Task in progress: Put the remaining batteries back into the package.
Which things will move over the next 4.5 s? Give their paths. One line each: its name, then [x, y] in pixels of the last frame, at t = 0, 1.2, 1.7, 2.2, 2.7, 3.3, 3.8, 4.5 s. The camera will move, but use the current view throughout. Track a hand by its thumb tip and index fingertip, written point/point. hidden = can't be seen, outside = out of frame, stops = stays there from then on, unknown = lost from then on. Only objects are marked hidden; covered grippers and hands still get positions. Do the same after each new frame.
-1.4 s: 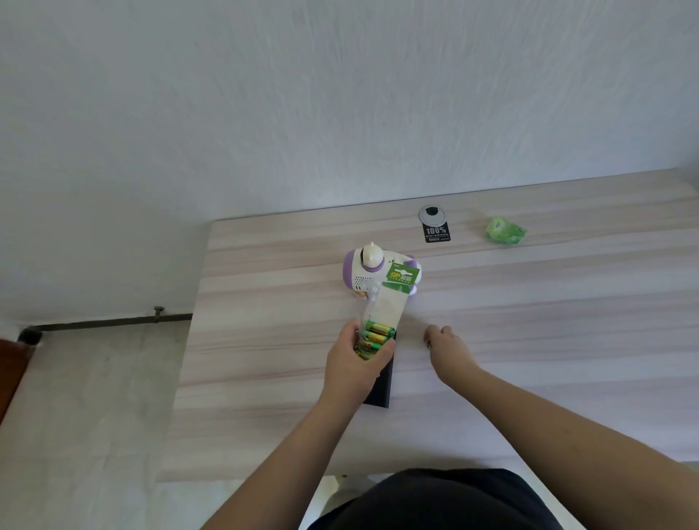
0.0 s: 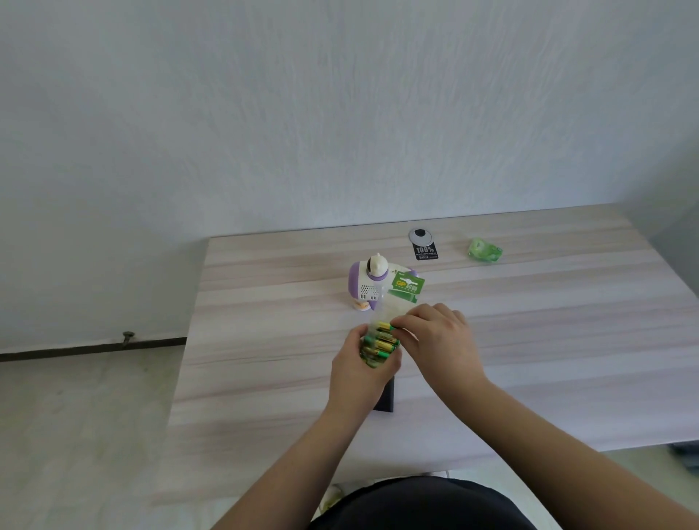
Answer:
green battery package: [390, 318] [399, 321] [410, 319] [409, 318] [398, 314] [393, 314] [392, 315] [374, 317]
green and gold battery: [386, 326] [400, 318] [410, 319] [410, 319] hidden hidden hidden hidden
left hand: [401, 348]/[377, 326] [369, 316]/[391, 324] [392, 317]/[406, 324] [396, 314]/[406, 327] [391, 311]/[391, 324] [383, 314]/[390, 324] [384, 315]/[389, 316] [369, 318]/[371, 324]
right hand: [396, 335]/[397, 328] [414, 310]/[401, 308] [420, 310]/[410, 311] [418, 311]/[408, 311] [408, 302]/[396, 311] [402, 312]/[394, 311] [401, 314]/[397, 313] [381, 322]/[379, 315]

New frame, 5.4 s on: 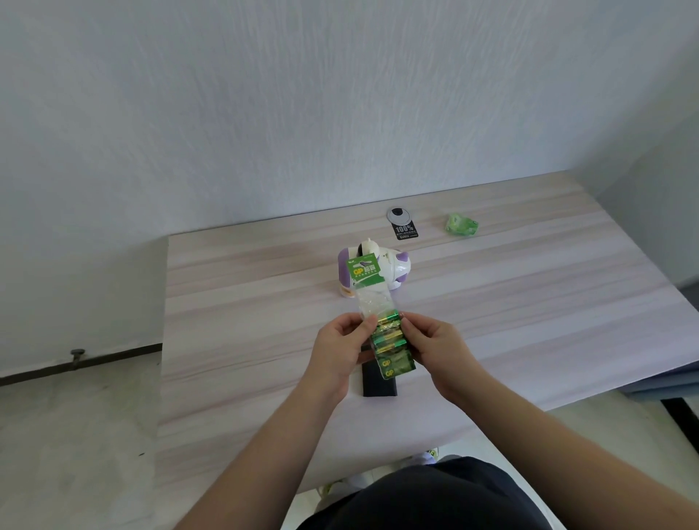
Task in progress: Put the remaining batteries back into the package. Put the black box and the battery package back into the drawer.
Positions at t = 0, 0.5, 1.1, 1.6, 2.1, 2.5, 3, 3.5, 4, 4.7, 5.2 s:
green battery package: [380, 317] [381, 317] [383, 318] [390, 321] [415, 319] [439, 311] [458, 304] [459, 307] [452, 302] [390, 337] outside
flat black box: [376, 379] [376, 379] [376, 379] [376, 379] [376, 379] [376, 379] [376, 379] [370, 359] [379, 372] [320, 409] outside
left hand: [375, 317]/[376, 318] [377, 316]/[378, 322] [378, 317]/[379, 323] [386, 324]/[385, 326] [410, 319]/[410, 324] [433, 312]/[436, 318] [385, 339]/[376, 338] [391, 359]/[356, 360] [397, 368]/[379, 372] [325, 415]/[328, 405] outside
right hand: [402, 321]/[387, 315] [406, 315]/[402, 315] [391, 333]/[388, 326] [405, 332]/[403, 326] [428, 328]/[421, 330] [453, 320]/[442, 320] [470, 313]/[461, 314] [470, 313]/[461, 315] [466, 307]/[455, 310] [406, 340]/[396, 344] outside

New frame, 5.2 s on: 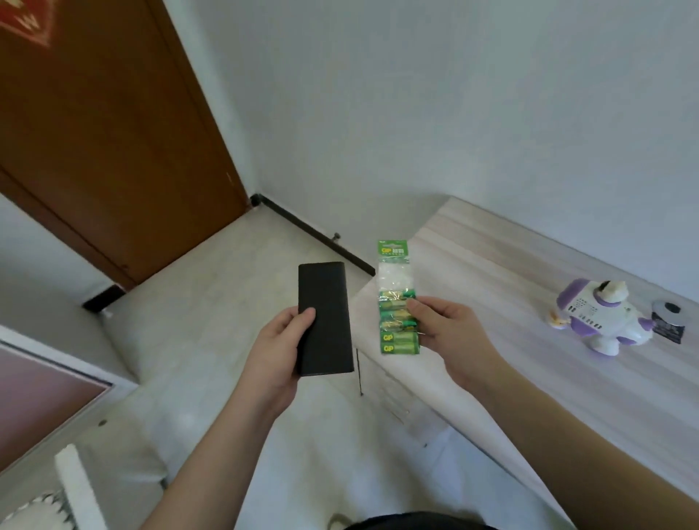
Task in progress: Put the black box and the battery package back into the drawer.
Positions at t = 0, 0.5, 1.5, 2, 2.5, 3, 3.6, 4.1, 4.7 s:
green battery package: [396, 296] [179, 241] outside outside outside outside outside outside outside
flat black box: [324, 318] [66, 280] outside outside outside outside outside outside outside
left hand: [313, 311]/[322, 315] [21, 268]/[51, 268] outside outside outside outside outside outside outside
right hand: [410, 304]/[400, 301] [190, 240]/[182, 247] outside outside outside outside outside outside outside

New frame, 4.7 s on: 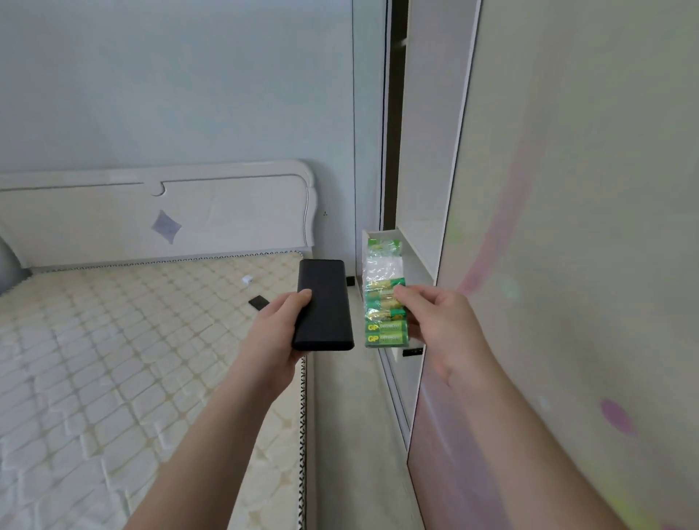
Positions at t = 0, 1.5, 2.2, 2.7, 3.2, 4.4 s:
green battery package: [386, 291] [338, 188] [385, 176] [420, 179] [410, 192] [399, 226]
flat black box: [323, 305] [307, 181] [363, 172] [406, 178] [404, 200] [393, 230]
left hand: [310, 292]/[320, 295] [302, 191]/[306, 195] [363, 180]/[367, 187] [407, 187]/[410, 195] [411, 220]/[416, 223] [396, 252]/[404, 255]
right hand: [395, 289]/[389, 291] [344, 194]/[342, 195] [395, 190]/[394, 191] [431, 199]/[430, 201] [425, 229]/[423, 229] [405, 267]/[407, 266]

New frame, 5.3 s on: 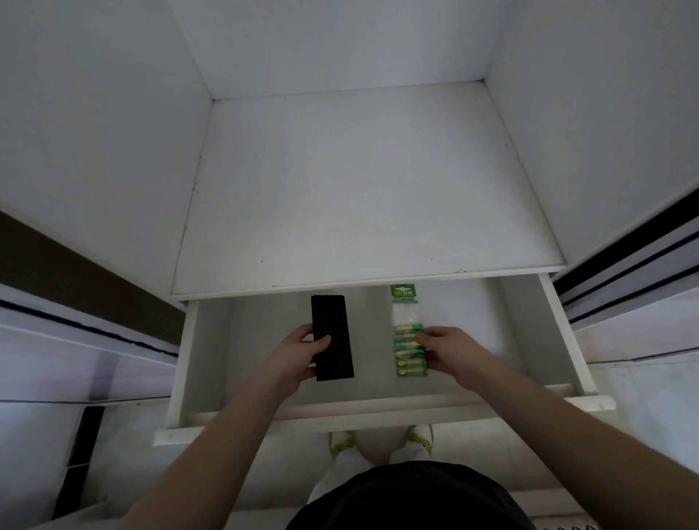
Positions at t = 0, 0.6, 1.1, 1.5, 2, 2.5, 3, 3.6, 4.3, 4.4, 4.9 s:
green battery package: [408, 330] [393, 318] [396, 309] [395, 306] [400, 311] [400, 311] [400, 311] [400, 311] hidden hidden hidden
flat black box: [332, 337] [337, 328] [342, 318] [343, 316] [346, 315] [346, 315] [346, 315] [346, 315] hidden hidden hidden
white drawer: [374, 358] [374, 358] [374, 358] [374, 358] [374, 358] [378, 356] [377, 335] [375, 323] [365, 306] [364, 303] [362, 297]
left hand: [330, 337]/[327, 328] [341, 339]/[329, 333] [340, 334]/[325, 331] [335, 337]/[322, 333] [349, 357]/[349, 347] [360, 435]/[359, 394] [350, 396]/[352, 365] [315, 409]/[320, 372] [320, 363]/[316, 320] [320, 353]/[315, 319] [322, 345]/[316, 303]
right hand: [416, 336]/[410, 337] [403, 334]/[407, 334] [409, 332]/[416, 332] [412, 329]/[416, 330] [414, 326]/[415, 325] [399, 431]/[389, 393] [396, 389]/[393, 363] [421, 398]/[418, 365] [404, 356]/[416, 320] [404, 349]/[416, 315] [409, 331]/[417, 301]

